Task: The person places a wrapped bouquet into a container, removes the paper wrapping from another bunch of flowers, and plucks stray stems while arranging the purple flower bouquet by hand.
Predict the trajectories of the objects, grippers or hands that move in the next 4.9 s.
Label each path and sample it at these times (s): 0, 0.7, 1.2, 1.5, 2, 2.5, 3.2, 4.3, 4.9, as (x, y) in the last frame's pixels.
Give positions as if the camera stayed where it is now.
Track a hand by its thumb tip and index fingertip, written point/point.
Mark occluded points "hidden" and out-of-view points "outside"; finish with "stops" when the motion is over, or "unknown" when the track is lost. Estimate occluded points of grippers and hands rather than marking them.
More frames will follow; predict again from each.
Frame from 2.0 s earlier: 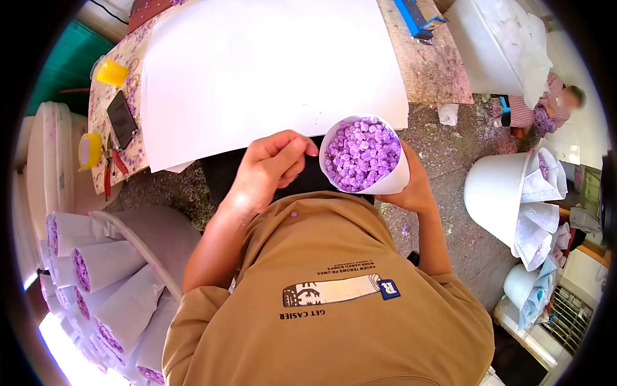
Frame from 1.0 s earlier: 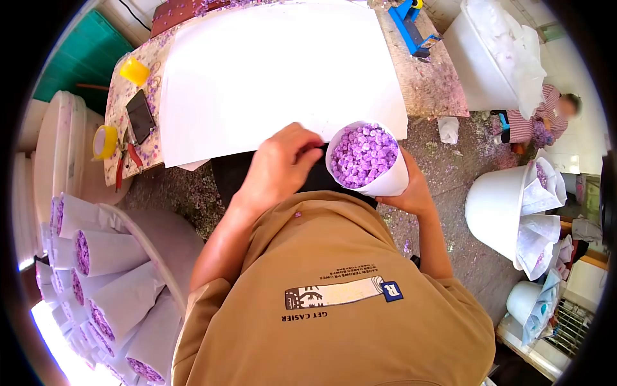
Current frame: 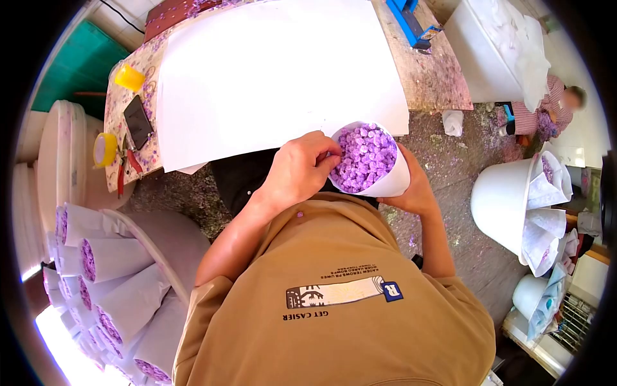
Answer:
purple bouquet in white paper cone: (371, 162) (381, 159) (407, 62) (421, 32) (578, 169) hidden (100, 276) hidden hidden
left hand: (336, 157)/(336, 153) (309, 148)/(307, 146) (405, 199)/(374, 92) (412, 153)/(348, 37) (101, 165)/(107, 153) (82, 277)/(83, 274) (84, 306)/(82, 280) (246, 170)/(241, 140) (308, 144)/(323, 109)
right hand: (380, 198)/(393, 145) (382, 200)/(397, 149) (445, 89)/(430, 60) (457, 131)/(456, 84) unknown

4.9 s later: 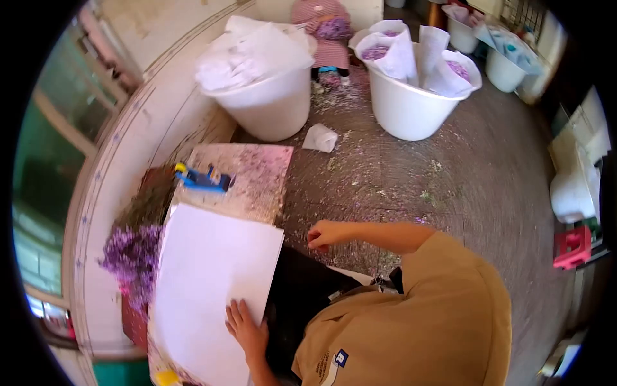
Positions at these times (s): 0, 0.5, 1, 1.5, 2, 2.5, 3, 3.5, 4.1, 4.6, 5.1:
bunch of purple flowers: (453, 75) (453, 75) (447, 67) (411, 21) (178, 321) (205, 316) (198, 305) (199, 325) (198, 345) (213, 319) (200, 318)
white wrapping sheet: (449, 82) (449, 82) (443, 71) (411, 21) (186, 303) (212, 305) (207, 291) (244, 270) (243, 250) (352, 104) (279, 18)
left hand: (264, 321)/(242, 303) (234, 279)/(223, 268) (238, 288)/(232, 277) (261, 280)/(245, 261) (219, 318)/(206, 289) (235, 322)/(240, 318) (233, 294)/(242, 299) (239, 320)/(227, 308) (187, 316)/(178, 315) (186, 313)/(178, 313) (206, 338)/(194, 329)
right hand: (310, 249)/(313, 250) (444, 88)/(454, 87) (445, 73)/(446, 74) outside (256, 290)/(176, 237) (322, 277)/(309, 263) (346, 259)/(341, 251) (312, 194)/(298, 188) (245, 215)/(250, 208) (410, 77)/(408, 81) outside

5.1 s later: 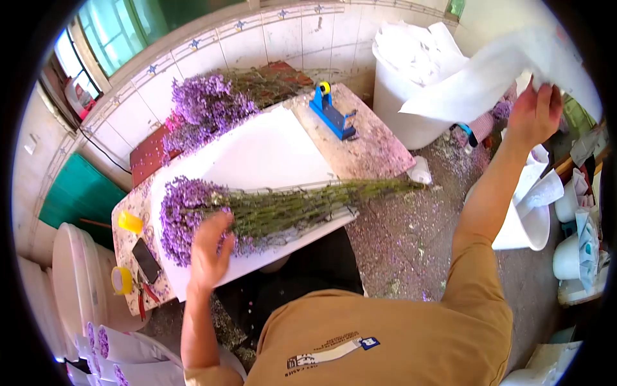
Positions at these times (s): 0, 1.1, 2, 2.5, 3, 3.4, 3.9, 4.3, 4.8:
bunch of purple flowers: (246, 214) (203, 224) (293, 204) (275, 222) (270, 220) (268, 228) (268, 221) (272, 222) (266, 220)
white wrapping sheet: (501, 77) (350, 82) stops
left hand: (231, 235)/(230, 219) (211, 262)/(207, 245) (268, 257)/(255, 230) (255, 269)/(245, 254) (243, 274)/(236, 255) (297, 240)/(289, 228) (295, 234)/(295, 234) (304, 243)/(303, 242) (319, 230)/(319, 231)
right hand: (543, 87)/(545, 78) (214, 215)/(204, 185) (348, 197)/(348, 171) (290, 178)/(286, 163) (285, 183)/(281, 169) (295, 186)/(297, 167) (330, 223)/(328, 216) (340, 216)/(340, 208) (356, 242)/(355, 237)

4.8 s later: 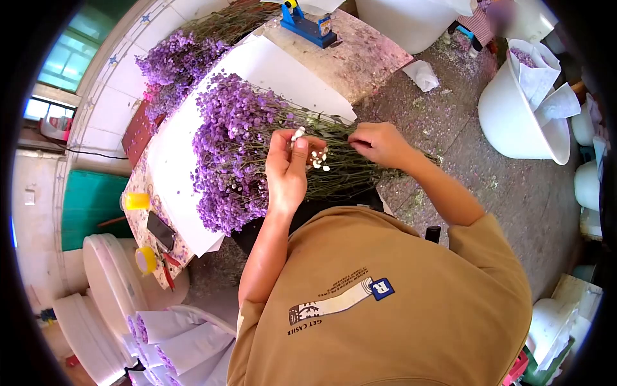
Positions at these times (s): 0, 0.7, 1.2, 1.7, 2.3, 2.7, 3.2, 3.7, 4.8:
stray stem with white blossoms: (323, 152) (323, 152) (323, 152) (236, 141) (236, 154) (240, 167) (231, 178) (222, 293) hidden
left hand: (303, 136)/(305, 137) (342, 154)/(344, 150) (285, 226)/(284, 218) (248, 171)/(242, 156) (258, 161)/(256, 156) (282, 180)/(283, 169) (271, 185)/(269, 185) (207, 265)/(196, 254) (255, 186)/(253, 186)
right hand: (357, 146)/(355, 141) (368, 116)/(366, 116) (265, 165)/(254, 159) (271, 131)/(254, 121) (298, 164)/(295, 158) (301, 171)/(300, 168) (304, 135)/(303, 136) (293, 101)/(291, 99) (265, 141)/(262, 142)

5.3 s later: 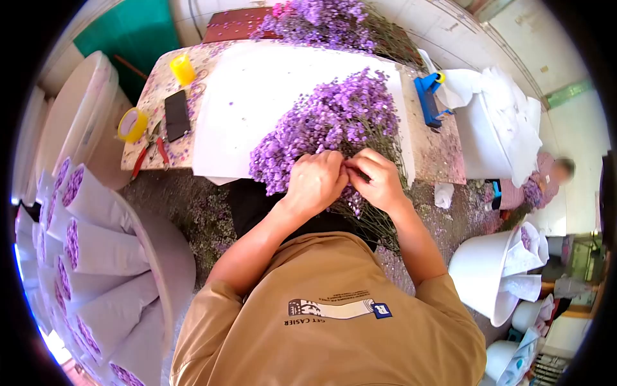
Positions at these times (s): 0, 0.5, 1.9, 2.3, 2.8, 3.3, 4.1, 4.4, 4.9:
bunch of purple flowers: (337, 137) (338, 138) (435, 168) (352, 145) (328, 152) (340, 148) (343, 145) (354, 142) (346, 151)
left hand: (342, 169)/(337, 166) (344, 170)/(341, 165) (386, 221)/(393, 195) (267, 121)/(259, 104) (285, 240)/(288, 229) (328, 210)/(326, 194) (334, 165)/(328, 166) (373, 194)/(383, 187) (342, 204)/(354, 190)
right hand: (351, 170)/(351, 163) (354, 173)/(353, 168) (442, 223)/(461, 175) (403, 206)/(413, 161) (368, 137)/(373, 107) (406, 127)/(420, 108) (377, 177)/(378, 165) (366, 208)/(363, 197) (397, 161)/(400, 140)

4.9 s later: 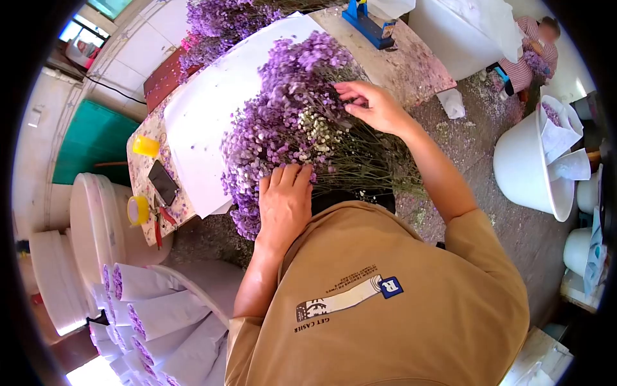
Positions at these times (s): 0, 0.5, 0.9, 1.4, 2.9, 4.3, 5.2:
bunch of purple flowers: (294, 130) (298, 132) (304, 135) (309, 133) (305, 126) (308, 140) (308, 140)
stray stem with pale blossoms: (316, 130) (316, 130) (316, 130) (316, 130) (316, 130) (358, 128) (236, 250)
left hand: (309, 185)/(311, 166) (359, 178)/(368, 164) (358, 197)/(361, 185) (368, 200)/(375, 193) (422, 173)/(421, 169) (384, 51)/(390, 46) (210, 239)/(204, 224)
right hand: (349, 108)/(340, 86) (370, 156)/(353, 135) (383, 150)/(372, 141) (406, 183)/(404, 176) (440, 171)/(438, 164) (418, 167)/(418, 163) (302, 164)/(297, 159)

